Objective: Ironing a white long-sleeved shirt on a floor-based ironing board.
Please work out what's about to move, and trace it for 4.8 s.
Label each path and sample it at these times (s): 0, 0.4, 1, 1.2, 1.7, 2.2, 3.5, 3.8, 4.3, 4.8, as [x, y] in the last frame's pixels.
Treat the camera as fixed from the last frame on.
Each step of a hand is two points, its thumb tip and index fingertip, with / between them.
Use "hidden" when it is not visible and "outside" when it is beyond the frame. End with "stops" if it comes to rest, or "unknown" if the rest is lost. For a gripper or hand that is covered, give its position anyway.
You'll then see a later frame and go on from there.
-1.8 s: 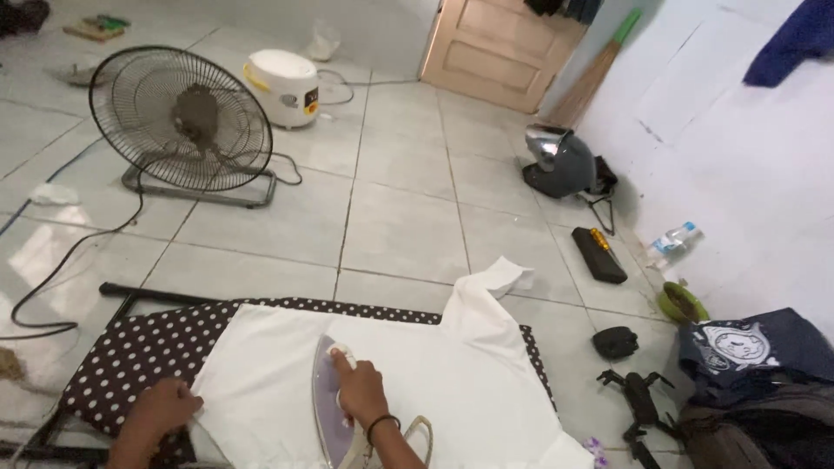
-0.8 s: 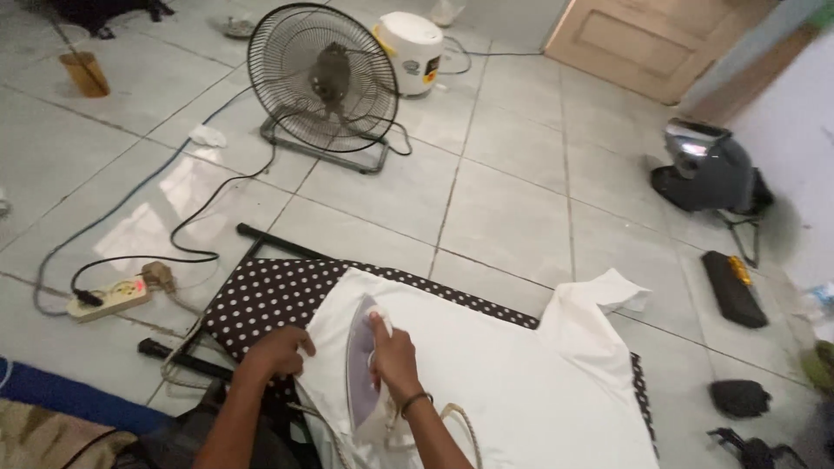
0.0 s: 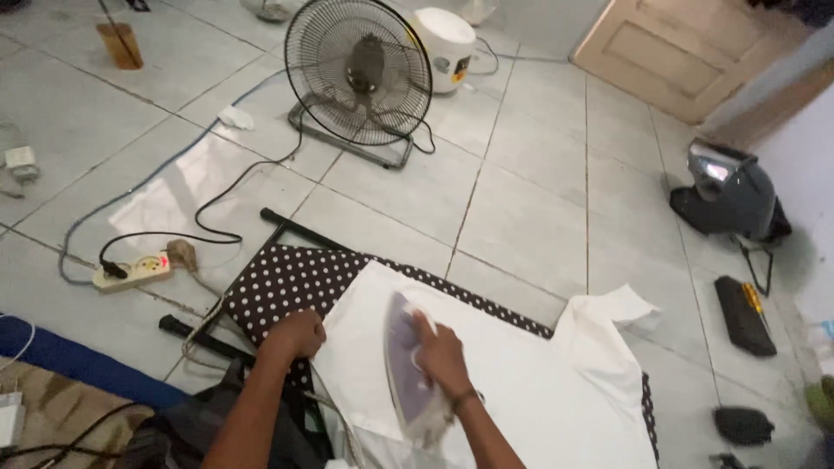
purple and white clothes iron: [416, 370] [408, 331] [481, 367] [496, 386] [403, 399] [459, 422] [368, 398] [362, 392] [436, 408] [402, 390]
left hand: [312, 349]/[318, 347] [316, 348]/[313, 352] [310, 353]/[316, 349] [311, 352]/[316, 349] [308, 356]/[313, 356] [321, 394]/[320, 393] [279, 403]/[269, 387] [307, 405]/[298, 388] [303, 394]/[285, 392] [315, 331]/[304, 328]
right hand: [415, 316]/[421, 347] [415, 279]/[420, 314] [494, 317]/[495, 343] [499, 337]/[511, 378] [385, 380]/[410, 399] [443, 397]/[470, 411] [344, 378]/[377, 390] [336, 374]/[372, 382] [417, 382]/[442, 396] [383, 366]/[414, 389]

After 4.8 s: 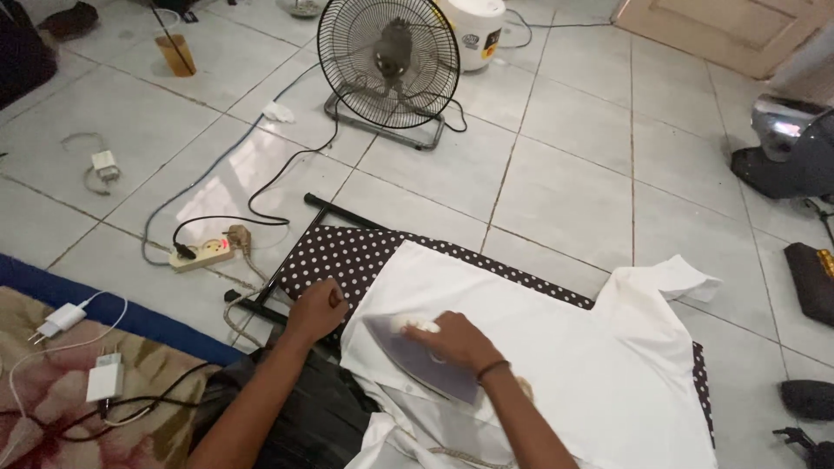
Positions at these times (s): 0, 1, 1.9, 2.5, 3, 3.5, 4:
purple and white clothes iron: [425, 356] [457, 354] [514, 363] [506, 329] [459, 336] [430, 311] [435, 349]
left hand: [345, 304]/[334, 301] [375, 269]/[370, 267] [377, 293]/[378, 269] [371, 283]/[369, 261] [367, 287]/[366, 264] [376, 290]/[373, 267] [364, 286]/[365, 267]
right hand: [405, 332]/[437, 355] [448, 326]/[466, 355] [515, 317]/[519, 354] [503, 280]/[509, 322] [450, 297]/[463, 335] [420, 282]/[419, 276] [432, 305]/[430, 341]

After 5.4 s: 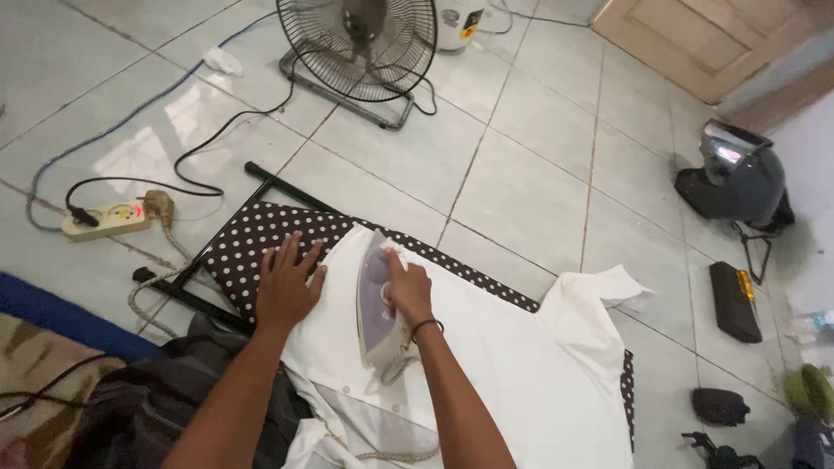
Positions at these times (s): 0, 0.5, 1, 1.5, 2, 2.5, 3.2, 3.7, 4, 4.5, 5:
purple and white clothes iron: [380, 301] [455, 359] [452, 311] [472, 368] [493, 340] [546, 400] [594, 441] [486, 390] [438, 359] [548, 411] [607, 435]
right hand: [389, 249]/[387, 284] [471, 309]/[466, 348] [468, 262]/[464, 304] [483, 319]/[482, 358] [507, 292]/[508, 322] [567, 359]/[561, 401] [595, 405]/[622, 450] [473, 373]/[499, 393] [395, 331]/[426, 345] [521, 382]/[541, 397] [589, 404]/[615, 424]

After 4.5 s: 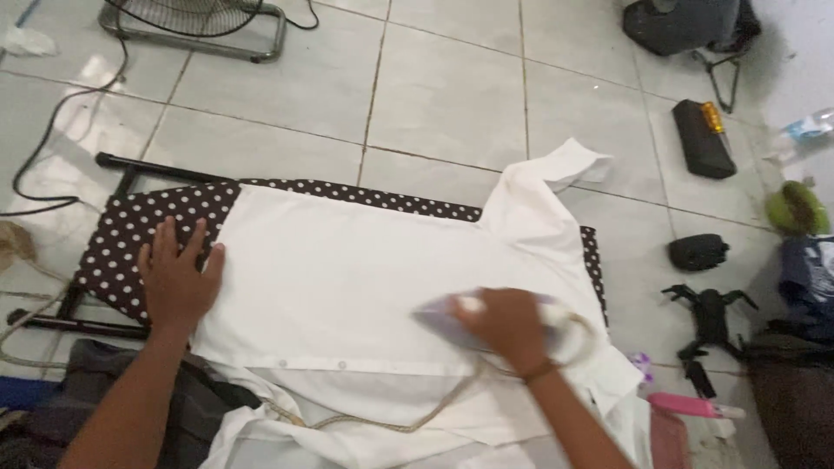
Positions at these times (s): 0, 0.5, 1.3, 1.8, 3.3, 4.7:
purple and white clothes iron: [489, 322] [556, 324] [440, 319] [349, 319] [561, 311] [606, 344]
right hand: [454, 302]/[480, 310] [533, 300]/[563, 310] [401, 300]/[437, 311] [304, 297]/[342, 313] [556, 268]/[579, 280] [610, 304]/[625, 340]

